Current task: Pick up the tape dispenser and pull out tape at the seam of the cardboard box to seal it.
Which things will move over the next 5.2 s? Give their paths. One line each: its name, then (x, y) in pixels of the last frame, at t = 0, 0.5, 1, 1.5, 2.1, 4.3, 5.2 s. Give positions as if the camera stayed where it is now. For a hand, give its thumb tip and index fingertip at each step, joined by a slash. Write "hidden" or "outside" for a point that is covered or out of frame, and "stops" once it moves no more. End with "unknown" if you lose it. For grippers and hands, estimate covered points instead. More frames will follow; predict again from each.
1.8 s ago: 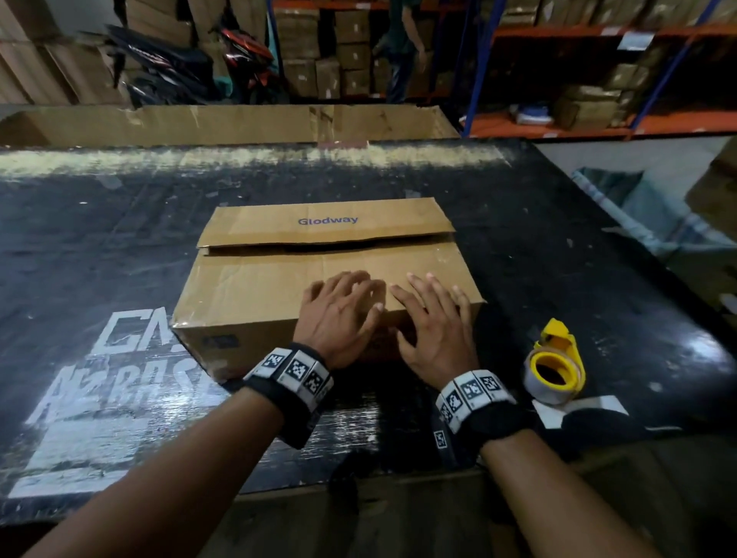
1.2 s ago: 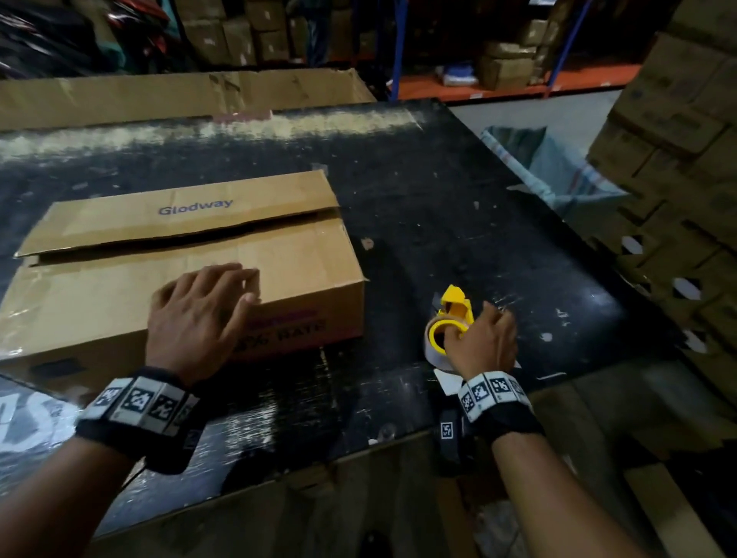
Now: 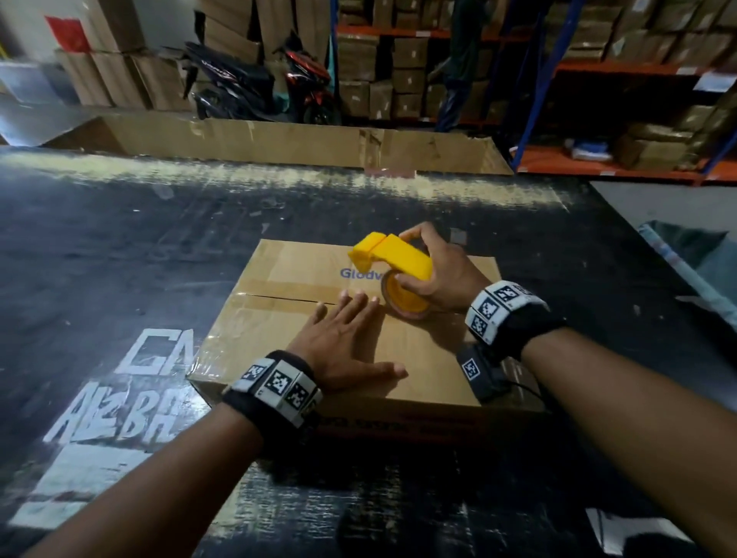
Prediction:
yellow tape dispenser: (398, 270) (308, 263) (252, 256) (227, 259) (224, 265) (610, 306) (599, 327)
left hand: (402, 366)/(376, 296) (292, 339)/(294, 289) (232, 265)/(252, 257) (221, 271)/(226, 254) (196, 293)/(194, 277) unknown
right hand: (396, 281)/(404, 241) (320, 284)/(328, 238) (281, 282)/(292, 242) (265, 288)/(269, 240) (268, 284)/(262, 254) (626, 304)/(594, 315) (583, 336)/(540, 306)

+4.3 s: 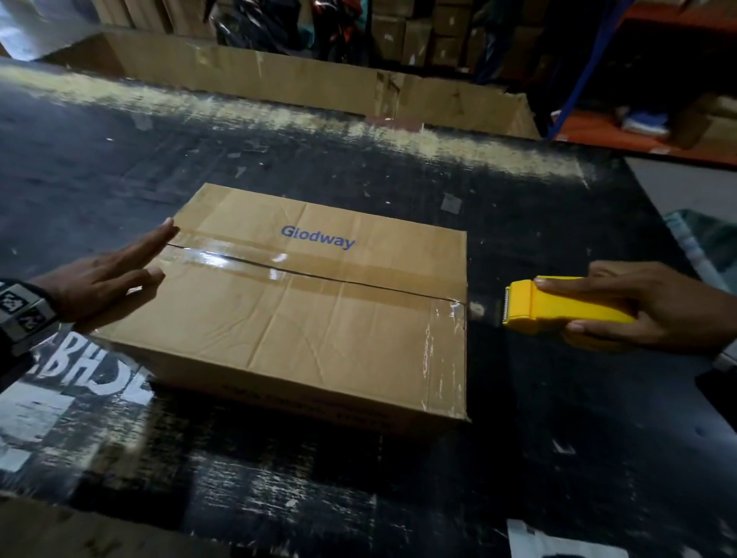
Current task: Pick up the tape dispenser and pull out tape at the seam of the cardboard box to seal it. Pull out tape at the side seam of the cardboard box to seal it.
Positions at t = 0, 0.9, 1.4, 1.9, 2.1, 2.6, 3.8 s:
yellow tape dispenser: (564, 308) (539, 331) (596, 385) (598, 344) (587, 345) (547, 319) (474, 287)
right hand: (592, 308)/(560, 314) (536, 338)/(498, 296) (588, 382)/(554, 358) (584, 367)/(604, 303) (573, 368)/(608, 303) (515, 349)/(592, 288) (444, 284)/(512, 248)

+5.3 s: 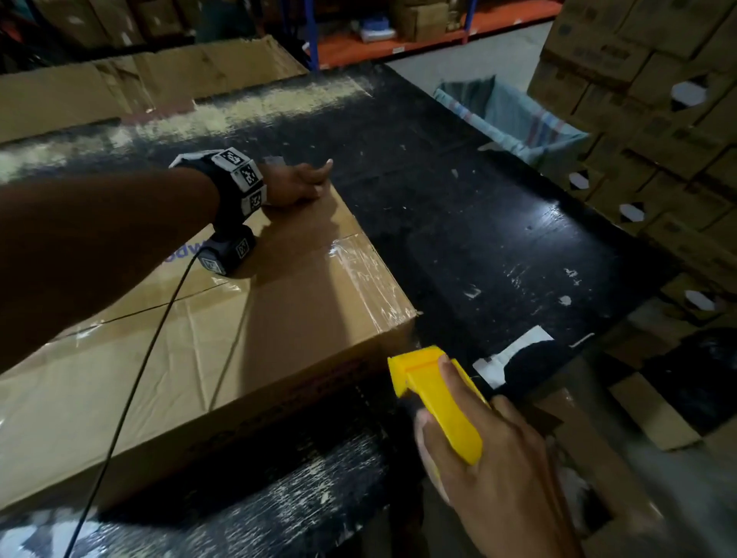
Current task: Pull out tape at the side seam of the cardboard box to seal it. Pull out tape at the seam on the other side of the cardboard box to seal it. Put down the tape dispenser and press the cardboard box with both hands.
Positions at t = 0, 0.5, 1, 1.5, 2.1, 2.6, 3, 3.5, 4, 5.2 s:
yellow tape dispenser: (435, 400) (479, 427) (500, 407) (478, 497) outside outside outside outside outside (463, 367)
left hand: (317, 187)/(324, 160) (406, 300)/(429, 243) (433, 279)/(445, 241) (365, 344)/(383, 314) outside outside/(14, 228) (18, 278)/(43, 252) (6, 315)/(52, 283) (5, 319)/(54, 282) (307, 420)/(306, 338)
right hand: (429, 408)/(443, 342) (472, 430)/(483, 372) (486, 429)/(515, 357) (471, 539)/(490, 405) outside outside outside outside outside (473, 367)/(477, 347)

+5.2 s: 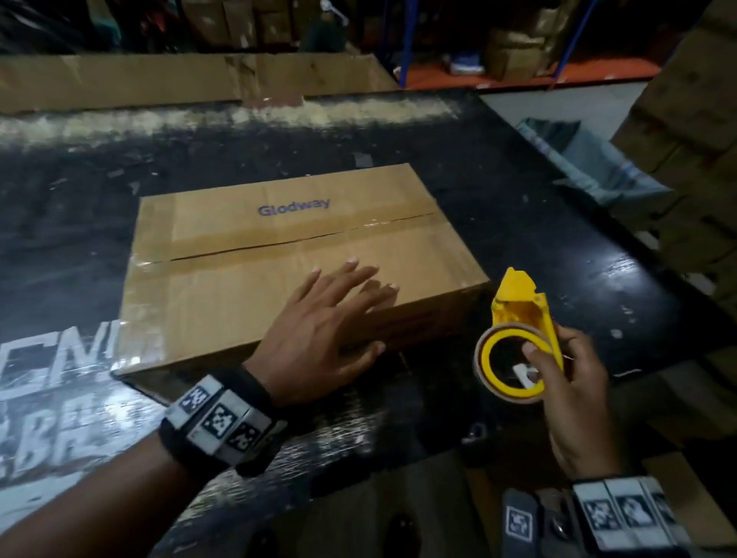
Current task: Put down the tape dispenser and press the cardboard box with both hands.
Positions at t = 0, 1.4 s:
left hand: (382, 345)/(393, 283) (239, 360)/(235, 305)
right hand: (527, 345)/(533, 330) (363, 335)/(364, 281)

